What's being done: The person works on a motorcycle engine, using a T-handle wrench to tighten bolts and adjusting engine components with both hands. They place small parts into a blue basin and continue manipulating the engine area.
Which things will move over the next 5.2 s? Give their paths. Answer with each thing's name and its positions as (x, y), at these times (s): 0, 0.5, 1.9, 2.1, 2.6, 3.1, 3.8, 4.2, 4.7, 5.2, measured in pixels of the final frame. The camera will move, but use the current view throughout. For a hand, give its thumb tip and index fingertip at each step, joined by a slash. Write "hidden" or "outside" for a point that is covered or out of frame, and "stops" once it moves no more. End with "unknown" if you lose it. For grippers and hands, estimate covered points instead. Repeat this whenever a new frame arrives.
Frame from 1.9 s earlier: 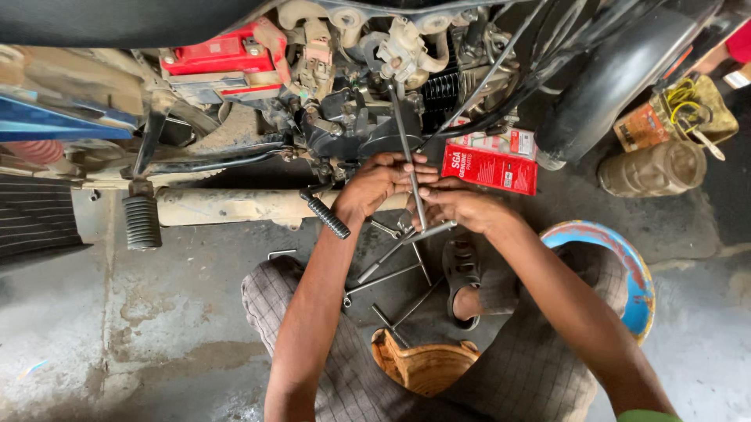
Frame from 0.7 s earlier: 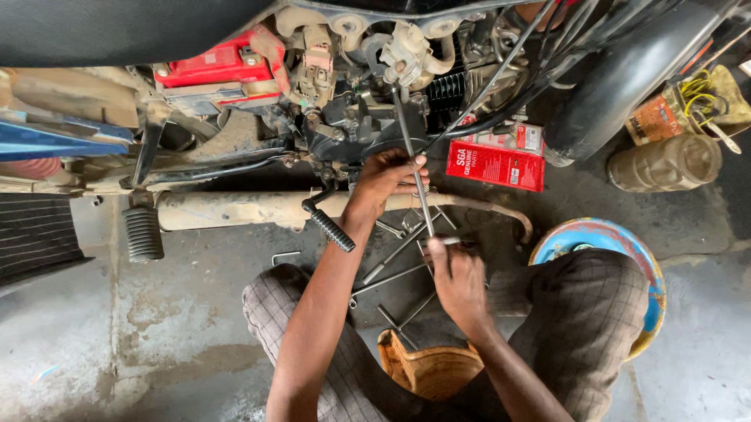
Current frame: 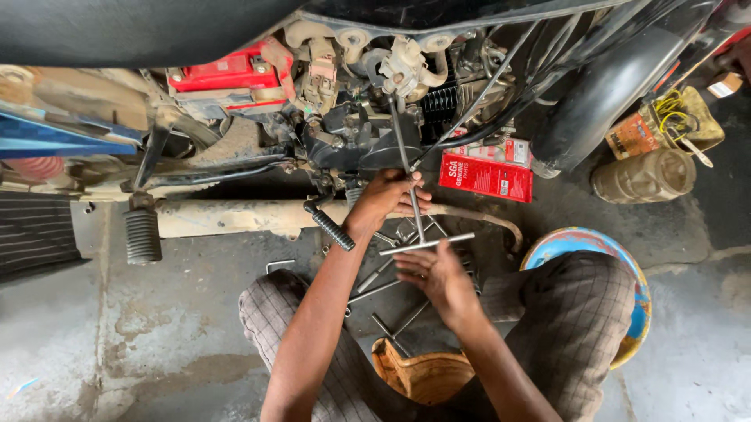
left hand: (417, 174)/(419, 184) (415, 175)/(418, 182) (410, 169)/(414, 176) (407, 168)/(411, 175) (405, 166)/(411, 172) (404, 163)/(408, 172) (409, 169)/(410, 175) (402, 164)/(410, 164) (400, 157)/(408, 159) (397, 159)/(405, 160)
right hand: (436, 248)/(409, 261) (415, 245)/(410, 275) (419, 249)/(423, 254) (443, 222)/(398, 240) (408, 219)/(420, 210) (407, 222)/(403, 224) (410, 226)/(405, 226) (408, 224)/(417, 216) (408, 220)/(399, 220) (395, 234)/(398, 226)

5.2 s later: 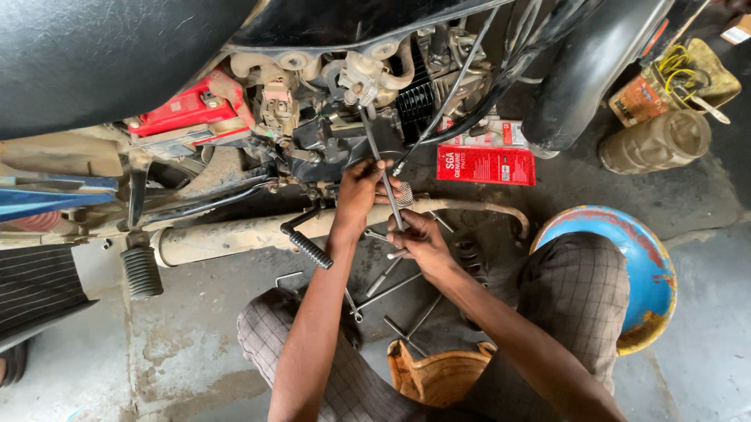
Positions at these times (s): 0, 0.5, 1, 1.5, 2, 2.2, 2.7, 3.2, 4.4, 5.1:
long steel T-handle socket wrench: (383, 173) (377, 183) (413, 177) (412, 166) (411, 171) (412, 171) (414, 168) (423, 232) (400, 233) (405, 240)
left hand: (381, 162)/(391, 162) (381, 178)/(388, 176) (416, 184)/(416, 164) (420, 176)/(417, 152) (413, 169)/(412, 155) (415, 166)/(409, 155) (418, 165)/(414, 154) (426, 213)/(425, 215) (398, 275)/(393, 268) (396, 276)/(392, 264)
right hand: (389, 238)/(390, 229) (392, 252)/(387, 243) (426, 234)/(432, 227) (434, 238)/(438, 219) (425, 236)/(431, 204) (426, 227)/(436, 213) (431, 226)/(438, 219) (427, 299)/(436, 286) (379, 101)/(377, 105) (374, 109)/(375, 110)

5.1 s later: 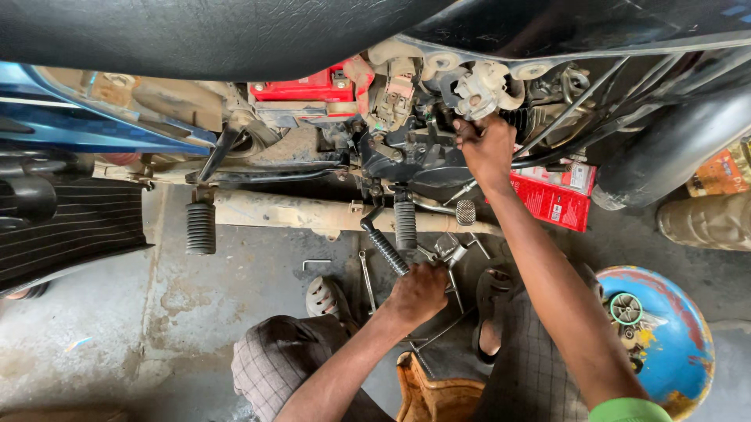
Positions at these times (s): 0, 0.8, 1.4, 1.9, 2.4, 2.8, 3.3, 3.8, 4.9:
long steel T-handle socket wrench: (451, 258) (455, 270) (440, 282) (434, 258) (441, 260) (435, 319) (442, 304) (442, 293) (442, 313)
left hand: (433, 292)/(431, 278) (451, 281)/(441, 279) (450, 260)/(433, 261) (435, 236)/(432, 237) (445, 238)/(438, 240) (441, 303)/(431, 308) (445, 290)/(450, 278) (442, 272)/(422, 267) (412, 175)/(410, 173)
right hand: (460, 122)/(460, 123) (445, 119)/(460, 117) (449, 119)/(462, 120) (429, 311)/(430, 309) (430, 328)/(436, 322) (436, 363)/(443, 352) (438, 350)/(445, 339) (438, 330)/(446, 330) (462, 181)/(475, 163)

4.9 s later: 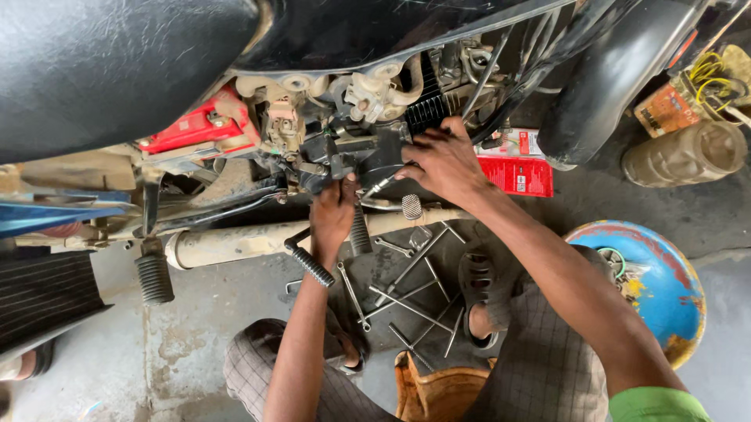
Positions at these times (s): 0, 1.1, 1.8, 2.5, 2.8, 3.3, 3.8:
black clutch cable with metal end: (466, 111) (463, 107) (449, 111) (459, 112) (458, 105) (473, 103) (459, 106)
left hand: (351, 182)/(350, 179) (331, 151)/(315, 126) (333, 144)/(325, 130) (326, 141)/(317, 125) (327, 145)/(323, 131) (318, 158)/(316, 140) (318, 158)/(315, 140)
right hand: (396, 177)/(406, 156) (391, 138)/(403, 132) (399, 134)/(412, 129) (394, 134)/(404, 129) (386, 127)/(396, 119) (394, 127)/(412, 118) (410, 119)/(406, 123)

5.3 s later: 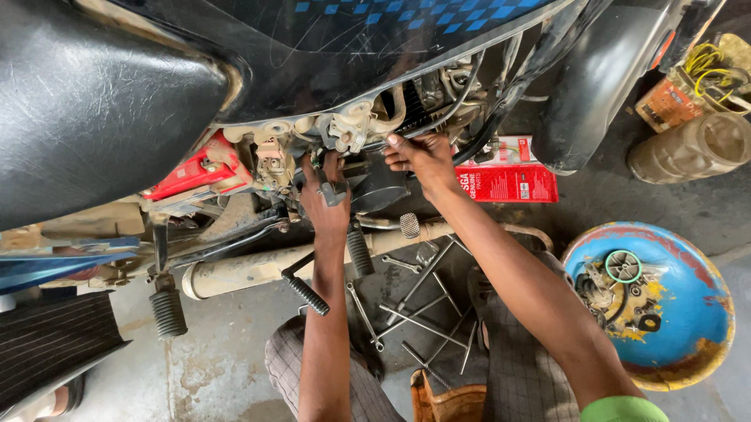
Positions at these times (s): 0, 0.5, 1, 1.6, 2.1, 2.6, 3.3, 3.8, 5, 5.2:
black clutch cable with metal end: (426, 129) (427, 129) (425, 126) (426, 128) (421, 126) (424, 130) (441, 122) (439, 125) (434, 126) (431, 127)
left hand: (336, 165)/(334, 151) (350, 169)/(329, 152) (339, 163)/(327, 151) (351, 172)/(332, 156) (353, 196)/(331, 174) (399, 264)/(392, 248) (305, 186)/(303, 186) (322, 178)/(312, 173) (320, 168)/(306, 155) (313, 183)/(303, 180)
right hand: (392, 137)/(389, 144) (390, 139)/(389, 146) (386, 137)/(385, 139) (389, 137)/(388, 142) (386, 136)/(385, 141) (355, 167)/(355, 156) (355, 175)/(347, 156) (339, 164)/(335, 156) (355, 172)/(332, 160) (362, 176)/(341, 161)

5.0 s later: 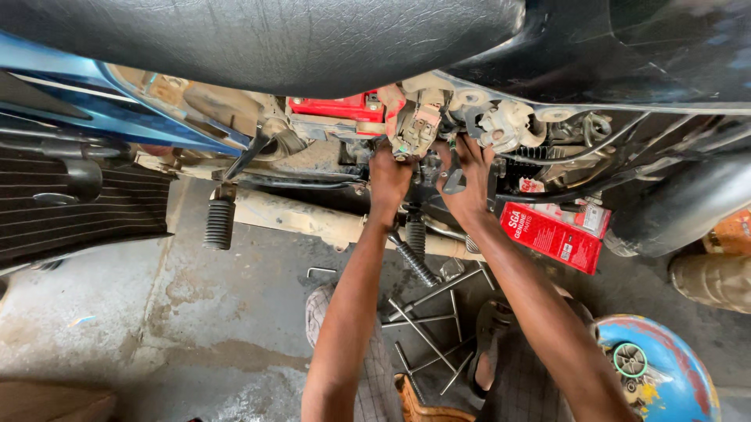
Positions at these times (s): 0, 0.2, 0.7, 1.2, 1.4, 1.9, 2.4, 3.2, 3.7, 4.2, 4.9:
black clutch cable with metal end: (557, 161) (557, 160) (540, 159) (539, 152) (537, 158) (535, 165) (533, 165) (543, 165) stops
left hand: (418, 150)/(411, 131) (404, 161)/(395, 154) (489, 267)/(491, 257) (461, 205)/(459, 187) (453, 183)/(443, 170) (413, 169)/(407, 168) (425, 164)/(413, 164) (442, 160)/(425, 165) (446, 160)/(425, 159) (435, 156)/(436, 153) (443, 157)/(421, 165)
right hand: (450, 169)/(437, 148) (459, 176)/(450, 153) (500, 154)/(493, 153) (494, 149)/(490, 147) (496, 153)/(489, 155) (495, 157)/(482, 161) (488, 153)/(481, 151) (497, 152)/(493, 149) stops

